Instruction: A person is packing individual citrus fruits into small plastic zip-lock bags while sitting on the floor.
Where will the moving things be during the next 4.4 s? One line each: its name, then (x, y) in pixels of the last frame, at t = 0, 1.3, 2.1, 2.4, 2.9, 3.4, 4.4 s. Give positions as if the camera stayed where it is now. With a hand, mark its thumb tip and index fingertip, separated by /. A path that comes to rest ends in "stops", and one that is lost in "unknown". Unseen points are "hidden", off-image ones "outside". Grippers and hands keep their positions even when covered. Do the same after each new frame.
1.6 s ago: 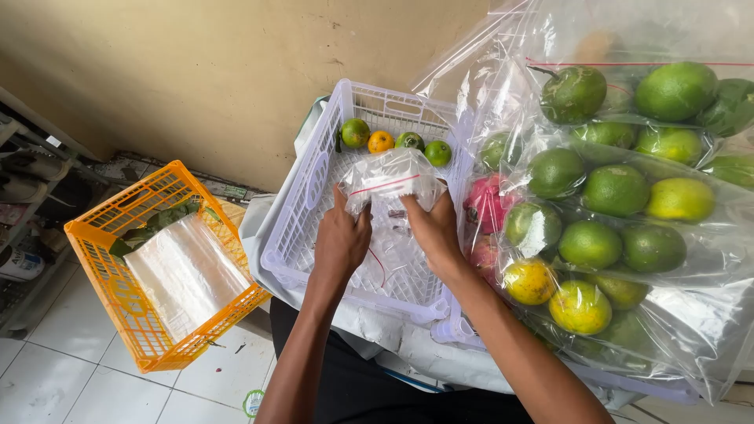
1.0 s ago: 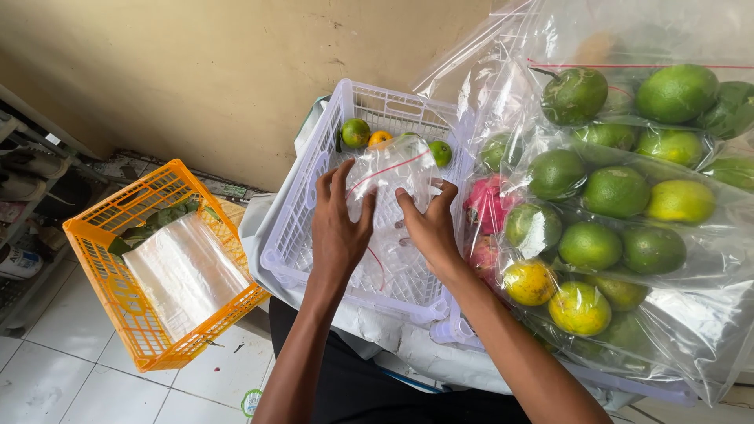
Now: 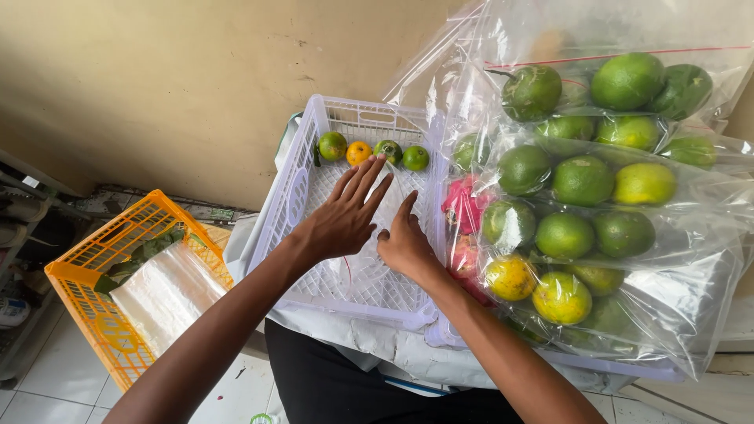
small clear zip-lock bag: (377, 224) (365, 229) (351, 214) (345, 216) (348, 222) (356, 215) (356, 221)
smooth green citrus fruit: (415, 158) (415, 158) (415, 158) (415, 158) (415, 158) (396, 165) (344, 187)
left hand: (375, 226)/(394, 177) (361, 237)/(348, 203) (346, 217)/(336, 195) (332, 202)/(365, 175) (336, 206)/(346, 191) (331, 203)/(358, 176) (340, 205)/(340, 191)
right hand: (383, 236)/(413, 192) (360, 275)/(386, 241) (332, 244)/(352, 185) (330, 243)/(347, 190) (342, 195)/(350, 193) (395, 168)/(397, 143) (331, 163)/(332, 170)

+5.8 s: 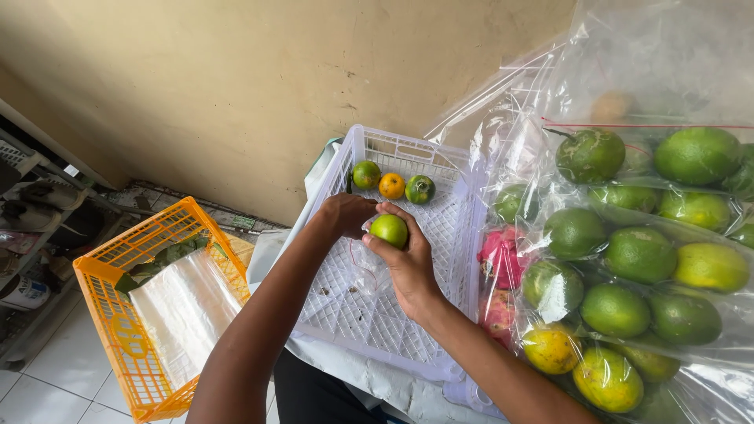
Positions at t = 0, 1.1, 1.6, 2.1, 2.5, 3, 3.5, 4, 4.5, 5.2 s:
small clear zip-lock bag: (375, 259) (374, 249) (374, 257) (373, 258) (372, 259) (373, 256) (393, 242) (388, 259) (384, 263) (380, 270)
smooth green citrus fruit: (389, 232) (382, 254) (390, 234) (381, 246) (380, 230) (376, 242) (365, 240) (409, 219) (375, 201) (362, 217)
left hand: (363, 236)/(378, 217) (358, 235)/(385, 207) (358, 235)/(385, 206) (359, 234)/(383, 208) (360, 235)/(385, 208) (360, 233)/(382, 211) (366, 222)/(384, 191) (386, 240)/(381, 180) (379, 252)/(383, 209) (379, 247)/(386, 201)
right hand: (363, 238)/(384, 205) (398, 210)/(380, 235) (407, 213)/(392, 214) (418, 213)/(404, 245) (379, 227)/(386, 202) (399, 210)/(372, 222) (372, 226)/(361, 216) (386, 213)/(418, 195) (357, 213)/(380, 175) (357, 236)/(372, 201)

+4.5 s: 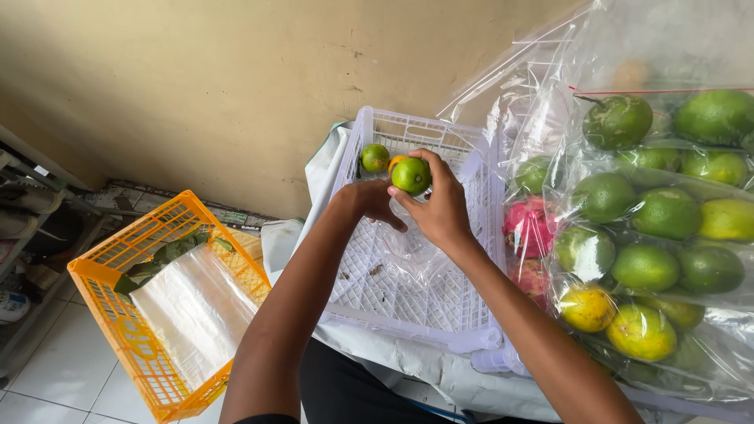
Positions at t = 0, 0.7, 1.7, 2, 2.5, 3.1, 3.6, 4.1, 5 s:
small clear zip-lock bag: (409, 241) (405, 248) (408, 246) (407, 247) (405, 249) (400, 239) (401, 237) (404, 226) (412, 229)
smooth green citrus fruit: (411, 175) (398, 193) (418, 183) (414, 191) (411, 195) (394, 229) (398, 226) (401, 206) (404, 215)
left hand: (405, 230)/(402, 189) (404, 226)/(405, 181) (398, 227)/(402, 186) (393, 228)/(399, 184) (394, 228)/(397, 184) (380, 235)/(388, 201) (374, 235)/(383, 206) (382, 235)/(386, 205) (407, 229)/(382, 206)
right hand: (391, 189)/(412, 150) (391, 213)/(405, 177) (398, 191)/(417, 165) (401, 213)/(421, 171) (404, 213)/(408, 173) (411, 235)/(390, 220) (415, 231)/(400, 221) (413, 226)/(393, 211) (421, 173)/(446, 162)

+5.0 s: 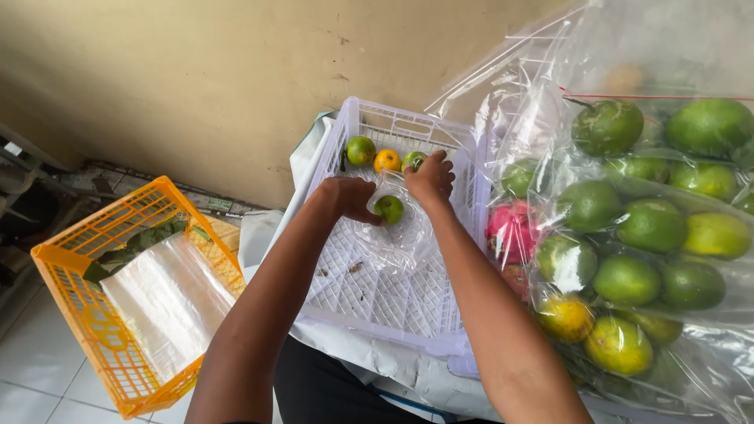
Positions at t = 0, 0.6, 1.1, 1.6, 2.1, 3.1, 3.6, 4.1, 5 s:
blemished green citrus fruit: (415, 164) (420, 141) (412, 151) (392, 158) (404, 157) (414, 150) (415, 163) (410, 158) (420, 152)
left hand: (391, 226)/(367, 200) (395, 221)/(369, 183) (417, 190)/(405, 113) (405, 173)/(393, 144) (416, 183)/(404, 133) (408, 161)/(415, 126) (404, 177)/(413, 147) (410, 178)/(416, 139) (402, 155)/(405, 139)
right hand: (409, 167)/(435, 158) (401, 152)/(434, 132) (424, 129)/(407, 155) (413, 137)/(380, 170) (411, 163)/(405, 154) (433, 136)/(420, 137) (429, 152)/(411, 156) (427, 168)/(428, 150) (433, 140)/(425, 135)

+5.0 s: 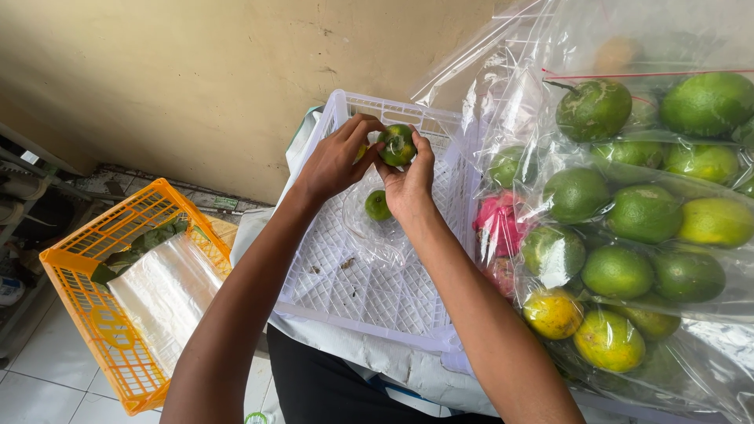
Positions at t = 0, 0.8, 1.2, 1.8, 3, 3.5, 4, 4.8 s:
blemished green citrus fruit: (397, 145) (380, 193) (368, 229) (375, 149) (376, 212) (369, 226) (374, 224) (378, 219)
left hand: (382, 149)/(383, 131) (374, 182)/(361, 162) (376, 189)/(362, 172) (369, 182)/(361, 170) (372, 220)/(382, 163) (370, 210)/(383, 168) (370, 212)/(383, 171) (376, 207)/(376, 169)
right hand: (415, 131)/(410, 126) (372, 211)/(382, 177) (371, 252)/(365, 214) (356, 157)/(395, 135) (371, 235)/(379, 196) (375, 246)/(375, 215) (368, 240)/(389, 214) (378, 228)/(387, 199)

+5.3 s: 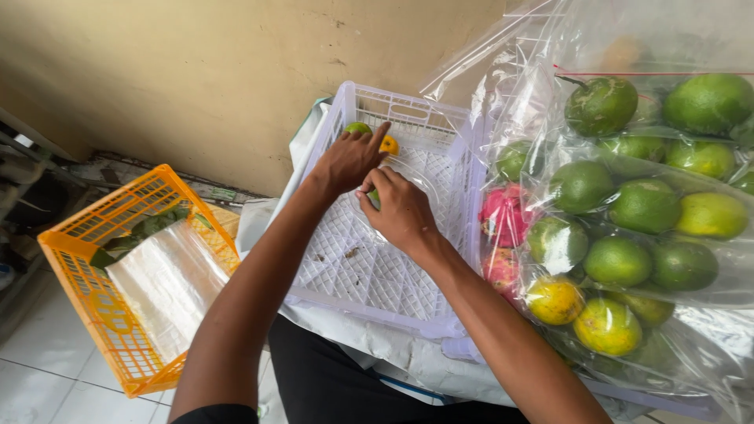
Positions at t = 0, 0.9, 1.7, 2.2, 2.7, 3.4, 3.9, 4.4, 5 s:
small clear zip-lock bag: (398, 203) (407, 192) (413, 192) (392, 212) stops
blemished green citrus fruit: (377, 199) hidden hidden (397, 209) stops
yellow-orange citrus fruit: (388, 146) (395, 146) (405, 114) (409, 152) (422, 165) (404, 139) (425, 161) (421, 144) (417, 161)
left hand: (384, 157)/(388, 124) (404, 158)/(390, 145) (405, 138)/(410, 98) (416, 183)/(420, 135) (426, 190)/(435, 145) (393, 123)/(414, 117) (438, 183)/(439, 142) (415, 141)/(427, 123) (424, 158)/(436, 144)
right hand: (362, 198)/(367, 192) (368, 217)/(372, 210) (366, 200)/(376, 185) (402, 145)/(420, 143) (444, 150)/(420, 154) (419, 134)/(409, 136) (446, 146)/(419, 148) (439, 134)/(433, 131) (437, 135)/(432, 139)

